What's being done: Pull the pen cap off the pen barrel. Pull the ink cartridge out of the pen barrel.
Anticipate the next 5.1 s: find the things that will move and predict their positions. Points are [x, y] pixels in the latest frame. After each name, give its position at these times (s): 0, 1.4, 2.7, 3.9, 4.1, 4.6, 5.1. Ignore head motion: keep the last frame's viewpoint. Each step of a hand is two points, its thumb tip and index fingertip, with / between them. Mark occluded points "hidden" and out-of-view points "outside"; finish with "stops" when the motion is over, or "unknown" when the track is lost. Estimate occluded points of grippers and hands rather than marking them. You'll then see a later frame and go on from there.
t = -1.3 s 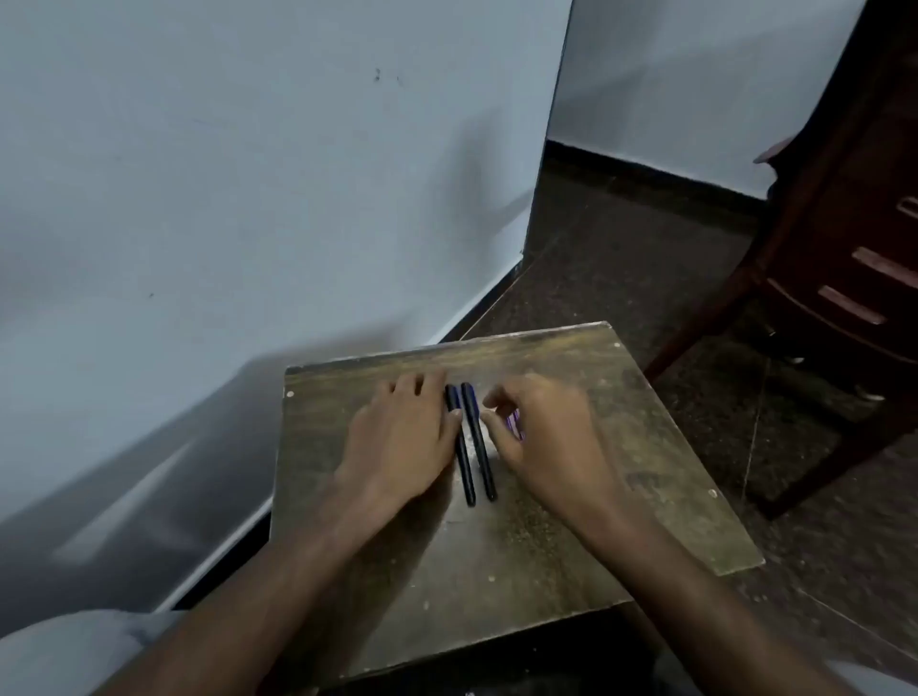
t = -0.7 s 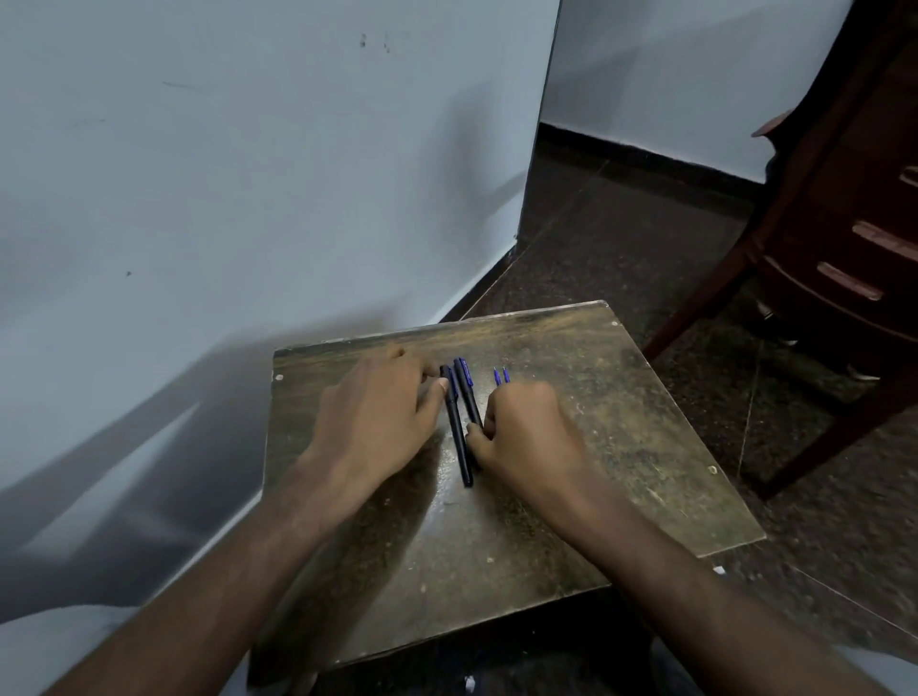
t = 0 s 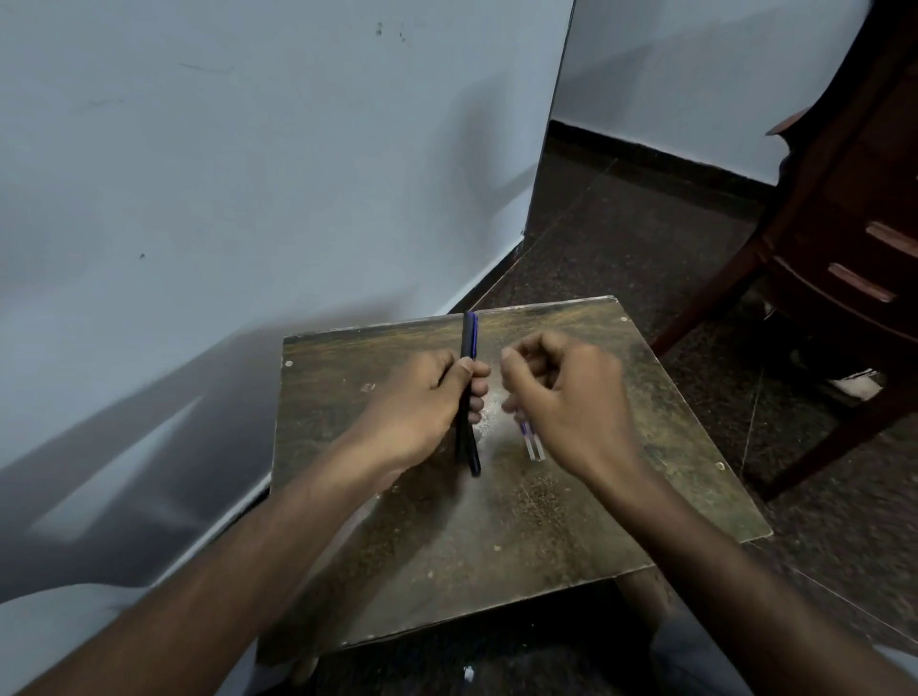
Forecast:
black pen barrel: [465, 395] [383, 385] [469, 428] [474, 429] [473, 439] [482, 438] [483, 441]
black pen cap with blue clip: [470, 333] [409, 423] stops
blue pen tip section: hidden [358, 321] [445, 352] [448, 343] [423, 325] [371, 386] [391, 409]
left hand: [465, 358]/[487, 379] [366, 335]/[392, 332] [486, 353]/[458, 363] [460, 340]/[453, 347] [439, 317]/[428, 331] [393, 378]/[364, 381] [398, 380]/[371, 405]
right hand: [500, 351]/[502, 368] [422, 360]/[419, 376] [452, 425]/[460, 420] [445, 426]/[469, 413] [438, 436]/[457, 395] [450, 429]/[460, 386] [452, 428]/[464, 387]

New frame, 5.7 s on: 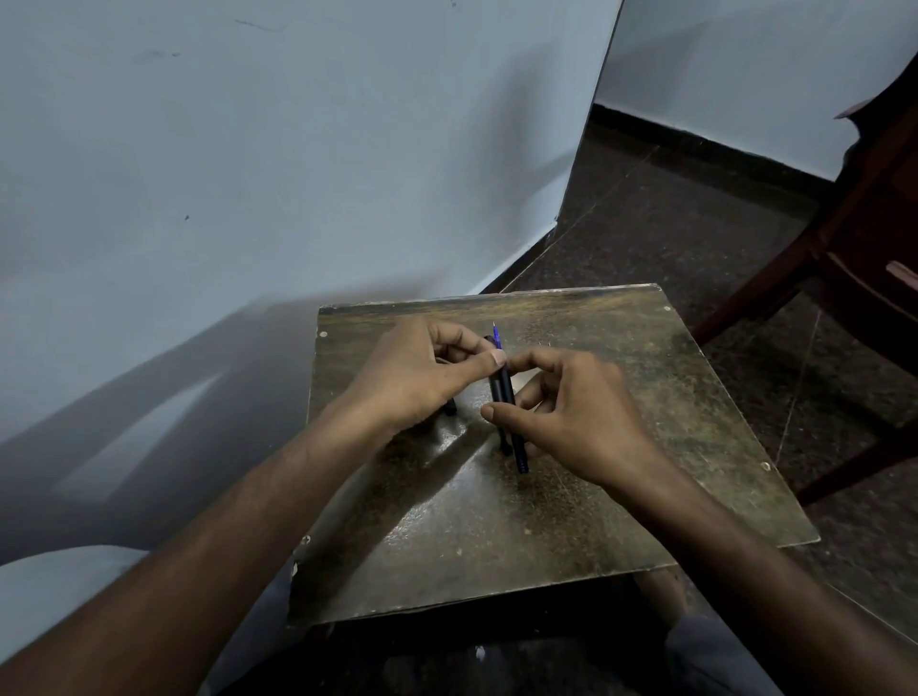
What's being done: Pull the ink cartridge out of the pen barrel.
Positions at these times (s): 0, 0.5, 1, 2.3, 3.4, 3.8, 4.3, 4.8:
black pen barrel: [512, 420] [562, 421] [600, 394] [519, 366] [510, 377] [515, 383] [519, 381] [508, 370]
blue ink cartridge: [499, 349] [498, 314] [610, 331] [643, 385] [632, 391] stops
blue ink cartridge: [558, 353] [558, 353] [558, 353] [558, 353] [570, 382] [593, 344] [592, 283] [535, 287]
left hand: [502, 352]/[497, 360] [479, 281]/[476, 306] [558, 367]/[561, 367] [527, 351]/[511, 369] [521, 369]/[508, 374] [527, 376]/[518, 381] [531, 383]/[525, 379] [522, 368]/[516, 362]
right hand: [481, 409]/[497, 368] [546, 401]/[529, 396] [579, 335]/[580, 339] [632, 371]/[650, 384] [574, 385]/[590, 390] [583, 332]/[584, 359] [572, 285]/[582, 273] [523, 327]/[511, 306]

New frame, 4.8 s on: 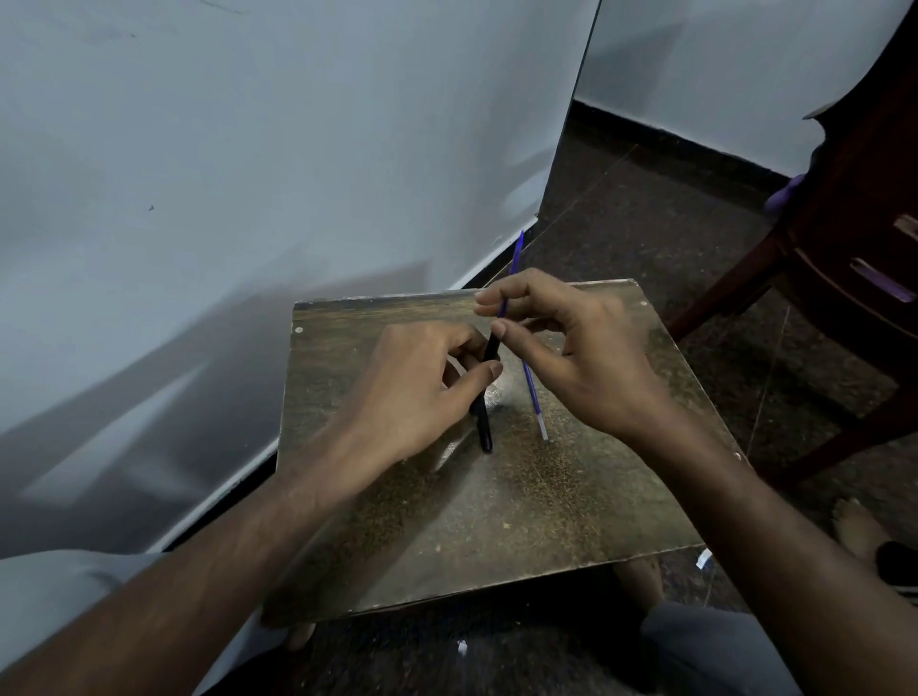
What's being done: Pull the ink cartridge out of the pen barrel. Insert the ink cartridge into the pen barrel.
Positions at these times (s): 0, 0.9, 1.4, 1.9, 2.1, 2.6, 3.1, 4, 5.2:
black pen barrel: [486, 364] [377, 304] [375, 299] [423, 330] [424, 332] [425, 335] [426, 325] [440, 332] [444, 332]
blue pen tip section: hidden [401, 368] [436, 309] [481, 233] [489, 235] [484, 239] [451, 268] [457, 284] [460, 286]
blue ink cartridge: [511, 280] [367, 237] [361, 235] [439, 286] [443, 286] [440, 290] hidden hidden hidden
left hand: [500, 362]/[495, 356] [388, 292]/[375, 301] [383, 295]/[371, 302] [428, 334]/[421, 330] [432, 335]/[424, 328] [428, 336]/[421, 330] [434, 331]/[424, 327] [444, 338]/[438, 337] [447, 347]/[445, 349]
right hand: [501, 320]/[489, 299] [387, 388]/[413, 357] [404, 321]/[392, 308] [479, 244]/[487, 236] [487, 251]/[491, 240] [484, 253]/[489, 242] [451, 289]/[460, 286] [460, 271]/[460, 281] [478, 270]/[457, 271]

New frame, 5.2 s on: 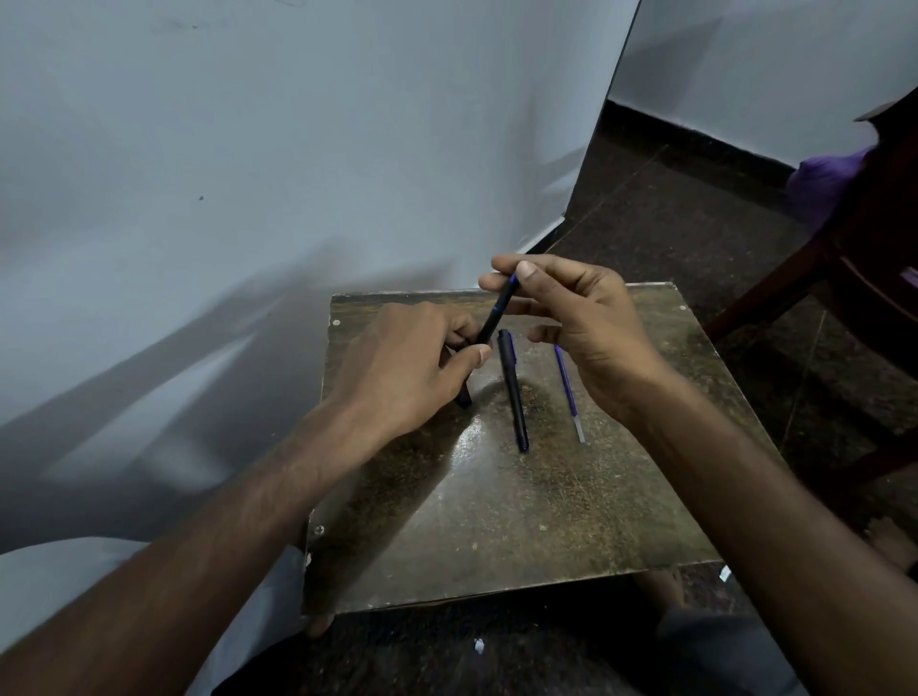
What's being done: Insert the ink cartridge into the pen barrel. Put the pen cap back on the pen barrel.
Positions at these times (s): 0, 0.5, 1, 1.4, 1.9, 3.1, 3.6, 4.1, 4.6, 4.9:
black pen barrel: [486, 330] [494, 335] [490, 328] [475, 334] [424, 313] [477, 335] [483, 344] [482, 388] [488, 406] [513, 404]
black pen cap with blue clip: [465, 396] [465, 396] [465, 396] [465, 396] [452, 377] [528, 268] [511, 283] [471, 317] [473, 349] [501, 348]
blue pen tip section: [511, 284] [519, 289] [509, 284] [493, 289] [449, 264] [510, 293] hidden hidden hidden hidden
black pen barrel: [516, 405] [516, 405] [516, 405] [516, 405] [516, 405] [516, 405] [516, 405] [516, 405] [522, 408] [559, 366]
black pen cap with blue clip: [506, 350] [506, 350] [506, 350] [506, 350] [506, 350] [506, 350] [506, 350] [506, 350] [509, 349] [556, 304]
left hand: [489, 345]/[486, 347] [494, 351]/[490, 358] [493, 344]/[491, 353] [478, 352]/[469, 362] [439, 328]/[423, 329] [478, 354]/[469, 363] [494, 351]/[487, 362] [497, 378]/[471, 376] [500, 400]/[469, 409] [519, 403]/[493, 413]
right hand: [525, 268]/[503, 269] [515, 275]/[514, 286] [518, 271]/[498, 268] [498, 272]/[489, 278] [440, 380]/[461, 369] [522, 272]/[525, 272] [503, 292]/[506, 300] [522, 280]/[520, 298] [496, 376]/[527, 384] [546, 336]/[570, 361]

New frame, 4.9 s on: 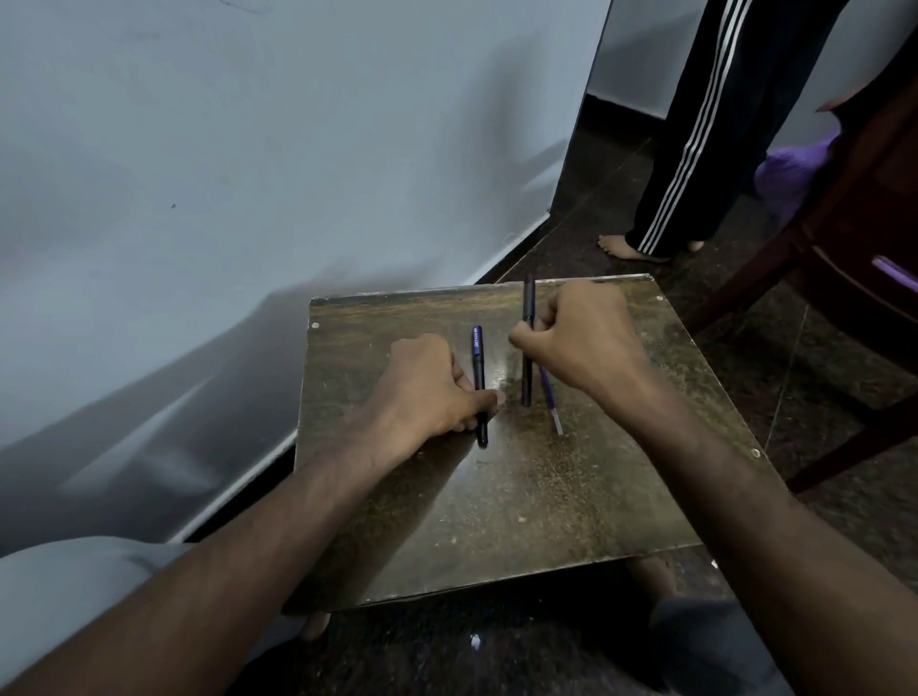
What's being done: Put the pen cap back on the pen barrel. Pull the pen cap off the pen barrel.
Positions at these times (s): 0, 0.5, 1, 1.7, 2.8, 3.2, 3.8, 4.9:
black pen barrel: [480, 397] [497, 411] stops
black pen barrel: [526, 359] [516, 365] [490, 380] [503, 379] [480, 376] [480, 384] [479, 393] [476, 412]
black pen cap with blue clip: [529, 299] [491, 295] [469, 303] [415, 310] [410, 397] stops
blue pen tip section: hidden hidden hidden [482, 350] [472, 289] [463, 303] [463, 306] [443, 288]
left hand: [498, 398]/[472, 409] [487, 307]/[491, 331] [474, 308]/[491, 316] [421, 301]/[423, 322] [467, 291]/[497, 291] [463, 298]/[478, 302] [490, 316]/[479, 303] [459, 288]/[445, 299]
right hand: [521, 331]/[545, 354] [496, 332]/[516, 348] [471, 328]/[455, 350] [493, 359]/[497, 396] [475, 345]/[454, 357] [465, 359]/[461, 364] [456, 365]/[466, 364] [446, 392]/[469, 387]

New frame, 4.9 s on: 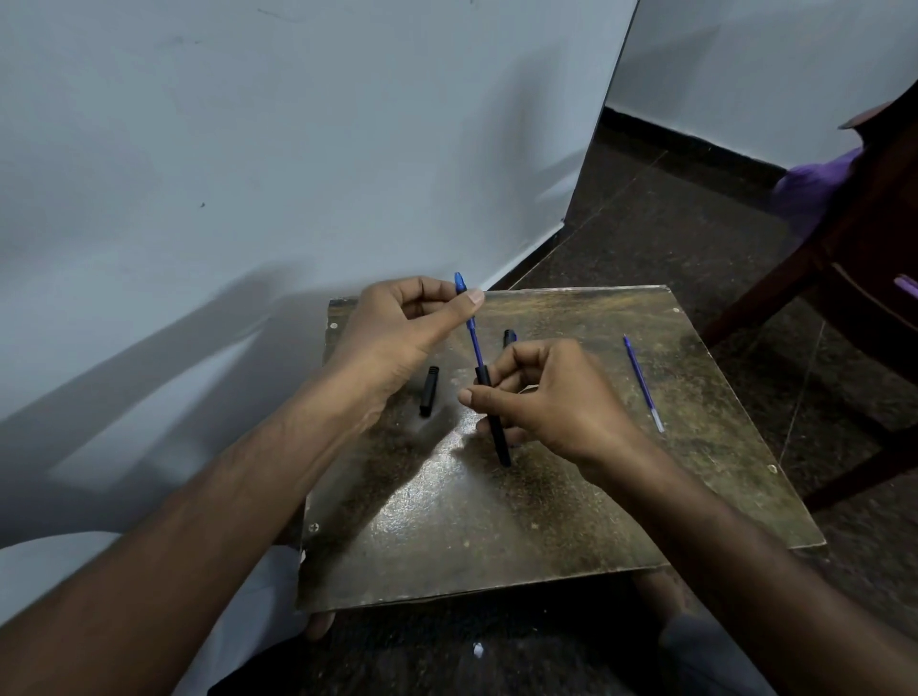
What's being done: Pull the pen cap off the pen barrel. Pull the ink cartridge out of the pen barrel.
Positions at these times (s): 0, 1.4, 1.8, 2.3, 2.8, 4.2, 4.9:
black pen barrel: [493, 416] [514, 413] [495, 397] [502, 426] [494, 387] [493, 381] [500, 389]
blue ink cartridge: [476, 346] [494, 333] [492, 326] [547, 328] [667, 362] hidden hidden
blue ink cartridge: [568, 397] [568, 397] [568, 397] [568, 397] [568, 397] [568, 351] [564, 291]
left hand: [479, 293]/[464, 304] [517, 351]/[506, 363] [502, 341]/[496, 352] [539, 383]/[511, 386] [512, 365]/[521, 345] [521, 354]/[514, 348] [527, 367]/[524, 360]
right hand: [462, 396]/[485, 392] [478, 380]/[518, 363] [494, 367]/[495, 351] [546, 313]/[543, 322] [652, 333]/[662, 339] [556, 359]/[567, 389] [544, 319]/[550, 312]

